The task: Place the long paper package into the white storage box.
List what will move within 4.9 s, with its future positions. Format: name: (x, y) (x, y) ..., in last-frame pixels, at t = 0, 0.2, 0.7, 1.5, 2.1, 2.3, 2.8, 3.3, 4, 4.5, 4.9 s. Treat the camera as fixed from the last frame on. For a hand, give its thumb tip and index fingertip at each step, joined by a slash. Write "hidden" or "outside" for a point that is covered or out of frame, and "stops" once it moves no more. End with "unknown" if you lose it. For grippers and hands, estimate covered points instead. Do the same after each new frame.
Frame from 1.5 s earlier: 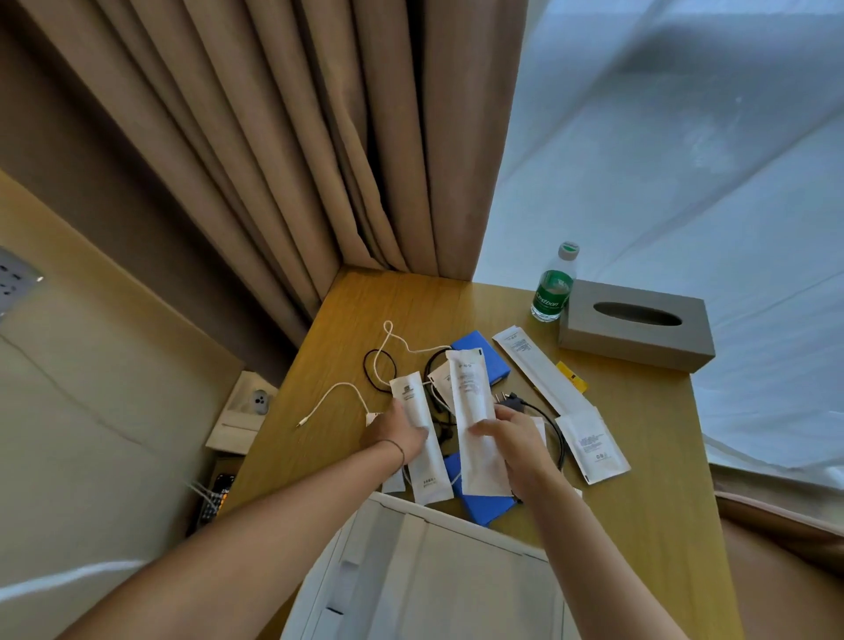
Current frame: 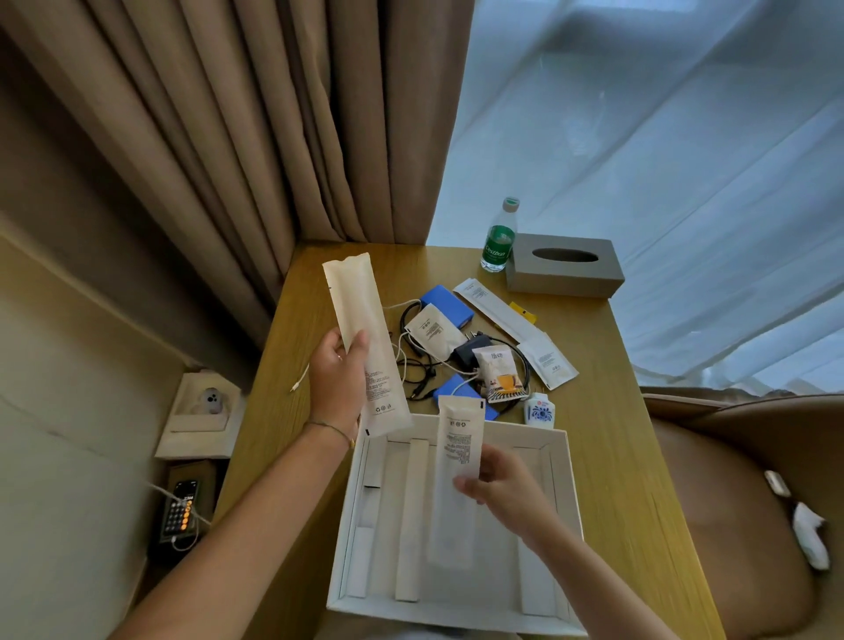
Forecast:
long white paper package: (456, 482) (449, 502) (443, 517) (445, 517) (433, 511) stops
long white paper package: (368, 346) (365, 368) (366, 413) (413, 452) (464, 517) (474, 524) (469, 522) (466, 514) stops
long white paper package: (498, 311) (498, 311) (498, 311) (498, 311) (498, 311) (498, 311) (498, 311) (498, 311) (498, 311) (497, 307) (496, 280)
left hand: (362, 328)/(365, 328) (355, 351)/(356, 349) (356, 396)/(358, 394) (410, 435)/(418, 426) (470, 499)/(472, 492) (474, 511)/(479, 500) (478, 515)/(457, 507) (500, 466)/(501, 469) (465, 356)/(476, 353) (440, 350)/(453, 347) (425, 341)/(436, 333)
right hand: (457, 485)/(452, 457) (446, 501)/(443, 474) (437, 512)/(437, 500) (443, 506)/(463, 513) (511, 468)/(506, 478) (514, 476)/(508, 487) (514, 483)/(507, 492) (538, 410)/(533, 419) (522, 311)/(515, 305) (501, 324)/(509, 298) (499, 297)/(502, 298)

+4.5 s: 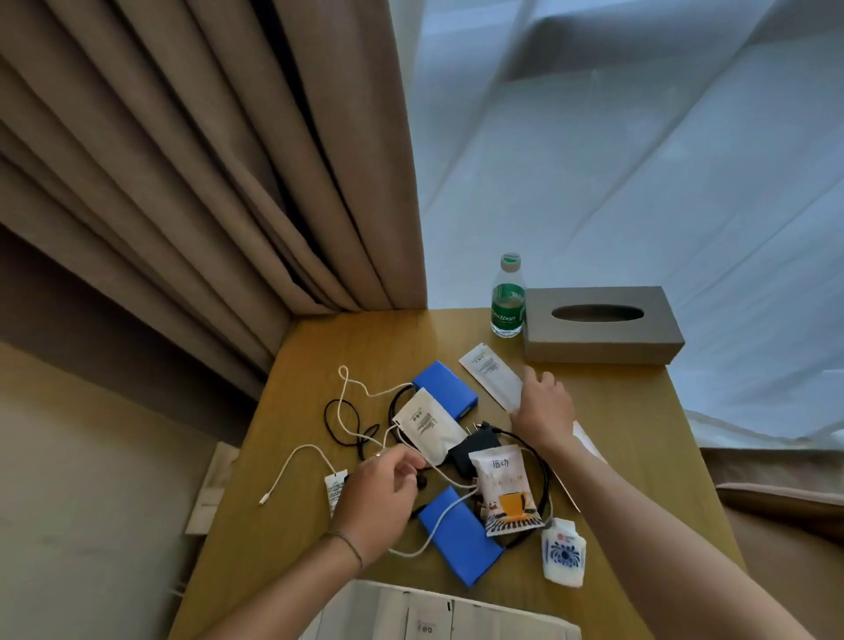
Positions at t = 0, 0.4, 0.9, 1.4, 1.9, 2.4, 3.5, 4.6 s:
long white paper package: (508, 388) (498, 358) (487, 418) (500, 472) (487, 615) outside outside outside
small white paper bag: (430, 425) (430, 425) (435, 423) (428, 414) (379, 471) (338, 594) outside outside
left hand: (411, 470)/(427, 468) (403, 448)/(415, 438) (450, 436)/(415, 385) (427, 413)/(414, 406) (366, 470)/(354, 456) (313, 596)/(302, 577) outside outside
right hand: (513, 411)/(523, 374) (503, 381)/(508, 381) (469, 420)/(480, 404) (475, 471)/(488, 437) (463, 587)/(450, 582) outside outside outside

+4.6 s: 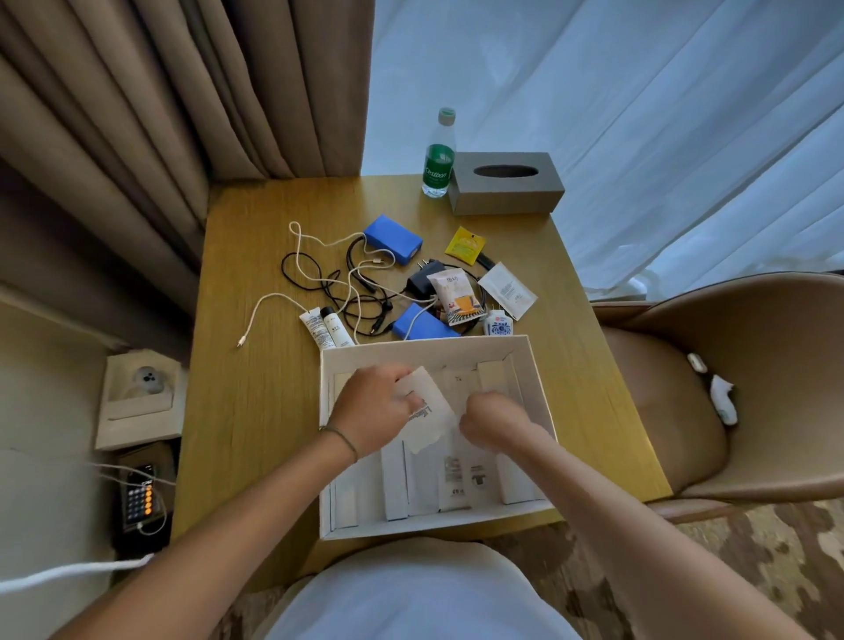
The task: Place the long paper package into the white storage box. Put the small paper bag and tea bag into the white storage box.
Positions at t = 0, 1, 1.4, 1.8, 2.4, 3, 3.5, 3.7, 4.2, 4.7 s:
small white paper bag: (421, 409) (430, 480) (427, 469) stops
small white paper bag: (506, 290) (506, 290) (506, 290) (498, 283) (502, 286) (513, 289) (502, 308) (478, 359) (433, 398) (426, 402)
white and orange tea bag: (456, 296) (456, 296) (456, 296) (456, 296) (456, 296) (460, 304) (450, 271) (436, 279) (385, 316) (375, 360)
left hand: (417, 394)/(420, 380) (440, 450)/(449, 412) (447, 373)/(459, 364) (448, 314)/(462, 309) (442, 294)/(443, 273) (471, 305)/(471, 253) (457, 269)/(440, 252) (437, 278)/(424, 254) (386, 311)/(378, 293) (376, 353)/(366, 334)
right hand: (474, 417)/(476, 427) (480, 382)/(470, 389) (515, 288)/(500, 293) (518, 286)/(508, 278) (503, 278)/(509, 270) (518, 271)/(518, 270) (513, 295)/(505, 285) (491, 364)/(478, 343) (440, 409)/(439, 396) (430, 412)/(435, 420)

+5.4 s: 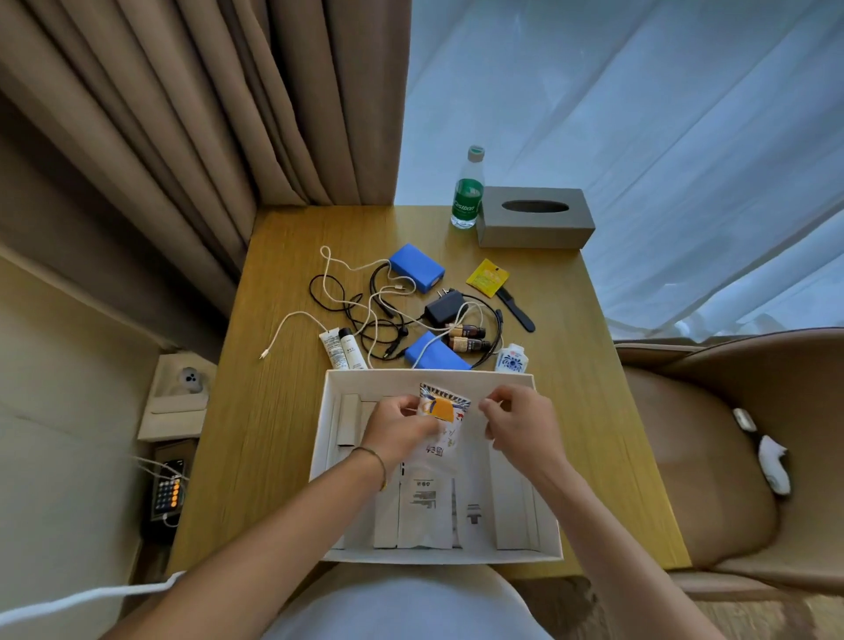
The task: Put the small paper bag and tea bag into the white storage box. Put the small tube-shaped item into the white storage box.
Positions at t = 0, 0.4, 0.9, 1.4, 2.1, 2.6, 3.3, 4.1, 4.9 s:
white and orange tea bag: (439, 422) (461, 427) (467, 434) stops
small white tube with black cap: (353, 350) (353, 350) (353, 350) (353, 350) (353, 350) (351, 351) (352, 323) (370, 362) (362, 501)
small white tube with black cap: (335, 350) (335, 350) (335, 350) (335, 350) (335, 350) (335, 350) (333, 357) (335, 346) (263, 374)
left hand: (440, 426)/(437, 409) (471, 419)/(451, 407) (476, 428)/(458, 409) (412, 401)/(422, 381) (293, 346)/(302, 329) (302, 362)/(313, 353) (315, 358)/(334, 350) (331, 360)/(329, 345) (263, 378)/(265, 363)
right hand: (486, 401)/(481, 414) (490, 415)/(485, 427) (493, 424)/(485, 435) (445, 358)/(441, 358) (366, 342)/(365, 344) (343, 343)/(351, 343) (341, 317)/(349, 316) (353, 363)/(368, 350) (350, 489)/(353, 480)

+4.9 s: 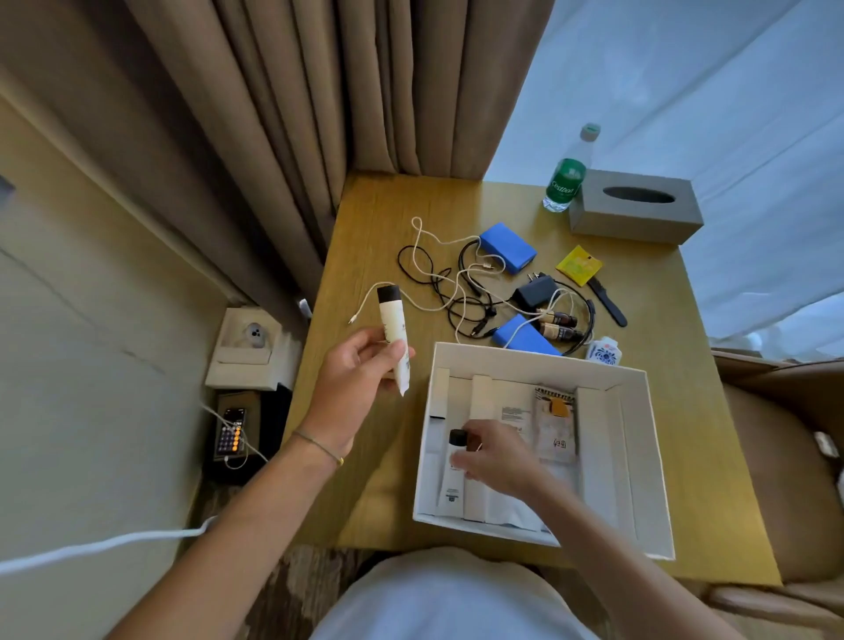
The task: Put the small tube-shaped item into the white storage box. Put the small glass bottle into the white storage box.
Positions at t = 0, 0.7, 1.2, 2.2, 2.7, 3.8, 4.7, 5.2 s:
small white tube with black cap: (394, 338) (421, 383) (454, 414) (458, 483) (453, 475) stops
small brown glass bottle: (562, 333) (562, 333) (562, 333) (562, 333) (562, 333) (557, 330) (624, 308) (659, 316)
small brown glass bottle: (558, 318) (558, 318) (558, 318) (558, 318) (558, 318) (558, 318) (571, 312) (582, 310)
left hand: (399, 342)/(400, 328) (425, 387)/(424, 366) (460, 423)/(465, 395) (432, 390)/(442, 384) (451, 372)/(459, 365) (543, 310)/(550, 307) (559, 312)/(561, 299) (584, 310)/(579, 302)
right hand: (449, 460)/(451, 451) (449, 451)/(450, 438) (466, 412)/(455, 421) (444, 442)/(458, 442) (465, 414)/(461, 412) (563, 334)/(565, 330) (619, 316)/(621, 300) (648, 315)/(656, 306)

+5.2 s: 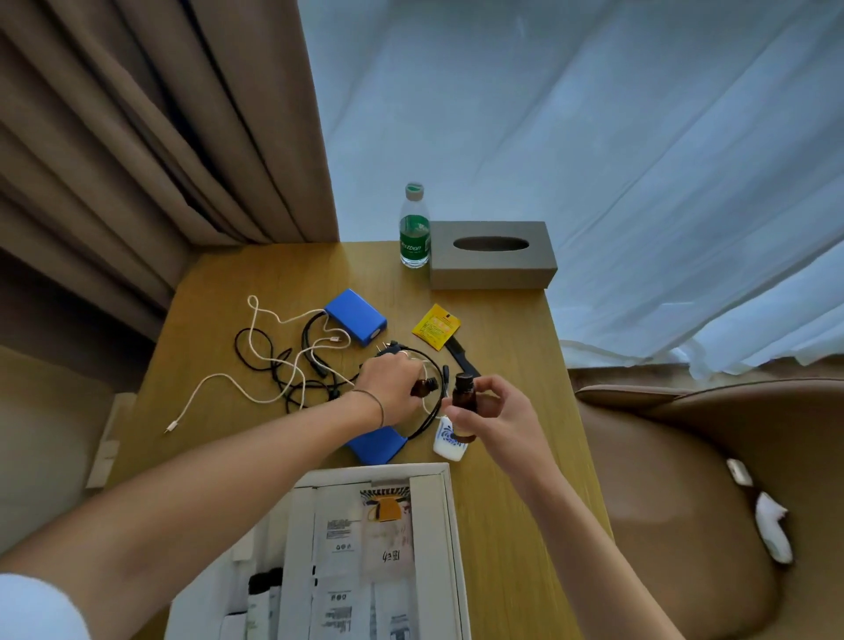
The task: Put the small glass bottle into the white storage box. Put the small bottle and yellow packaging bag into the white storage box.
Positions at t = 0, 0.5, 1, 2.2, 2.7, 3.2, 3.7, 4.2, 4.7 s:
small brown glass bottle: (463, 406) (339, 472) (260, 537) (200, 597) hidden hidden hidden hidden hidden
small brown glass bottle: (419, 388) (325, 376) (191, 447) (203, 539) (264, 537) stops
small white bottle with blue pattern: (451, 441) (451, 441) (451, 441) (451, 441) (451, 441) (451, 441) (451, 441) (451, 426) (478, 367)
left hand: (421, 388)/(417, 378) (337, 388)/(326, 378) (202, 452)/(195, 442) (175, 524)/(189, 545) (143, 528)/(160, 518) (202, 495)/(216, 492) (326, 432)/(341, 427) (379, 411)/(386, 409) (419, 351)/(426, 352)
right hand: (445, 410)/(459, 394) (334, 480)/(339, 446) (249, 541)/(264, 517) (188, 562)/(193, 568) (251, 538)/(267, 551) (264, 504)/(277, 534) (434, 400)/(428, 414) (441, 431)/(462, 422) (479, 360)/(469, 363)

